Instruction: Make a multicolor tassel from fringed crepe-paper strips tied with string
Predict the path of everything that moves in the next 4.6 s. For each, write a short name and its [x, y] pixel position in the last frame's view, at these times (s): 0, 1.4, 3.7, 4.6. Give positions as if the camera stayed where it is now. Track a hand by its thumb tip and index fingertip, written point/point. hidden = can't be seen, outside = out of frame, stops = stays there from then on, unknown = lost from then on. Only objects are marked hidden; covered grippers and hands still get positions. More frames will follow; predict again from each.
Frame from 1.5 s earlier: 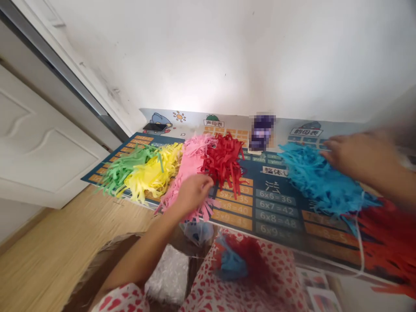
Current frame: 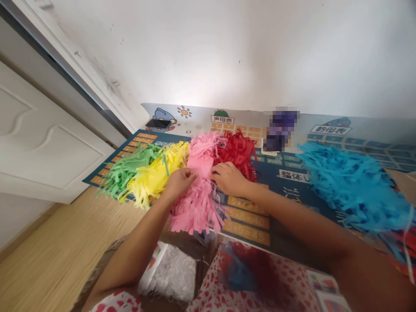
pink fringed crepe-paper strip: hidden hidden [289, 196] [282, 209]
left hand: [196, 174]/[191, 181] [202, 176]/[204, 176] [281, 218]/[277, 217] [282, 239]/[293, 228]

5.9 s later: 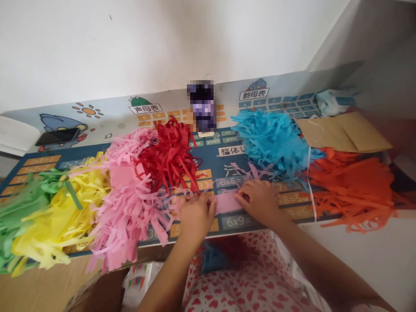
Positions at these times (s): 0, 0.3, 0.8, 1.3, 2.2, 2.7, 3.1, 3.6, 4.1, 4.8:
left hand: [213, 199]/[208, 203] [213, 199]/[210, 197] [216, 222]/[220, 210] [210, 213]/[217, 212] [215, 215]/[220, 209] [227, 218]/[227, 211] [222, 210]/[219, 201] [218, 206]/[214, 211] [217, 202]/[212, 206] [224, 213]/[225, 209]
right hand: [236, 193]/[240, 197] [236, 191]/[240, 191] [248, 208]/[242, 207] [249, 198]/[244, 198] [242, 207]/[236, 205] [241, 194]/[243, 192] [240, 196]/[238, 191] [237, 194]/[239, 195] [232, 192]/[238, 192] [250, 204]/[244, 203]

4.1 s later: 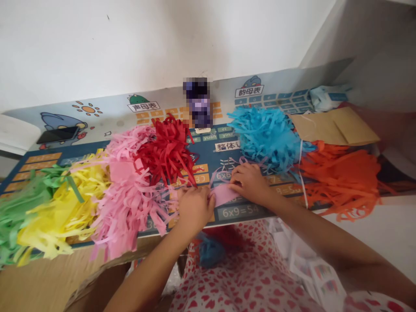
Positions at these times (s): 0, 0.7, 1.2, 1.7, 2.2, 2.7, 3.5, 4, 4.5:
pink fringed crepe-paper strip: [223, 194] [227, 190] [227, 186] [225, 191] [223, 190] [223, 190] [222, 187] [223, 190] [221, 191]
left hand: [212, 194]/[208, 198] [219, 204]/[221, 200] [217, 199]/[221, 196] [215, 203]/[220, 199] [208, 194]/[208, 199] [209, 192]/[207, 196] [216, 193]/[215, 196] [208, 197]/[211, 197] [207, 192]/[205, 196]
right hand: [228, 184]/[233, 185] [244, 195]/[239, 194] [245, 188]/[239, 184] [233, 195]/[233, 198] [234, 186]/[239, 187] [232, 184]/[240, 185] [228, 190]/[228, 188] [237, 187]/[239, 187] [236, 185]/[240, 186]

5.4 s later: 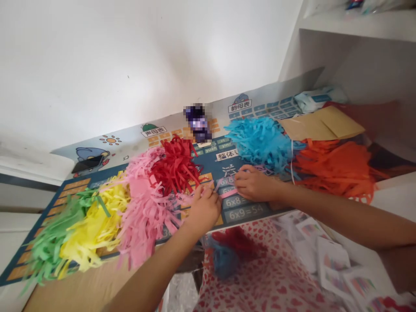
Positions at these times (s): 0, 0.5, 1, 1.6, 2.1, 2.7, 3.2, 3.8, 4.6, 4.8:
pink fringed crepe-paper strip: [227, 194] [223, 196] [227, 197] [227, 196] [229, 194] [228, 205] [236, 239] [227, 240] [213, 227] [208, 227]
left hand: [220, 202]/[219, 203] [218, 199]/[221, 201] [215, 202]/[216, 204] [215, 199]/[214, 201] [228, 202]/[228, 202] [229, 211]/[229, 209] [224, 221]/[228, 222] [226, 220]/[227, 218] [210, 208]/[213, 210] [194, 202]/[200, 207]
right hand: [238, 191]/[241, 191] [230, 193]/[232, 196] [238, 193]/[241, 193] [239, 191]/[242, 190] [234, 194]/[237, 197] [231, 209]/[233, 212] [229, 221]/[234, 222] [225, 216]/[229, 214] [212, 198]/[209, 198] [234, 149]/[235, 151]

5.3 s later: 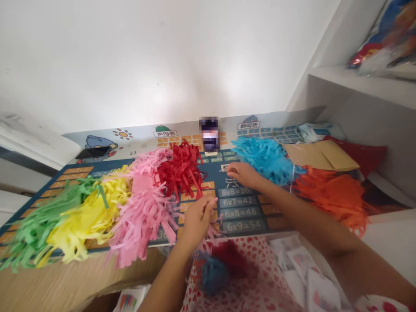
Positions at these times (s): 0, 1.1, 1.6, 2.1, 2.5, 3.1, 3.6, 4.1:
pink fringed crepe-paper strip: [212, 224] [215, 220] [217, 219] [218, 219] [217, 219] [217, 225] [222, 220] [223, 225]
left hand: [214, 202]/[217, 205] [223, 191]/[224, 193] [224, 191]/[224, 195] [225, 191]/[225, 194] [225, 192]/[222, 187] [228, 199]/[227, 195] [225, 195]/[220, 195] [222, 197]/[222, 196]
right hand: [229, 175]/[227, 174] [226, 191]/[226, 190] [228, 192]/[229, 192] [229, 192]/[227, 191] [228, 192]/[228, 191] [228, 193]/[228, 197] [227, 195]/[223, 194] [226, 195]/[225, 200]

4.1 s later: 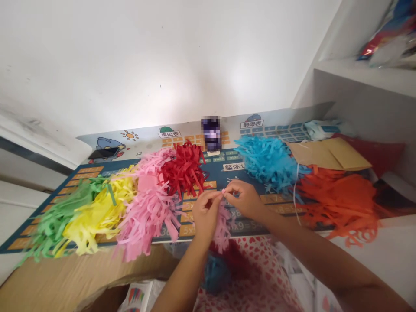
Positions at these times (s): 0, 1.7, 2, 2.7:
pink fringed crepe-paper strip: [222, 223] [225, 222] [223, 227] [219, 233]
left hand: [222, 195]/[222, 195] [222, 201]/[224, 200] [217, 204]/[218, 200] [214, 208]/[216, 205]

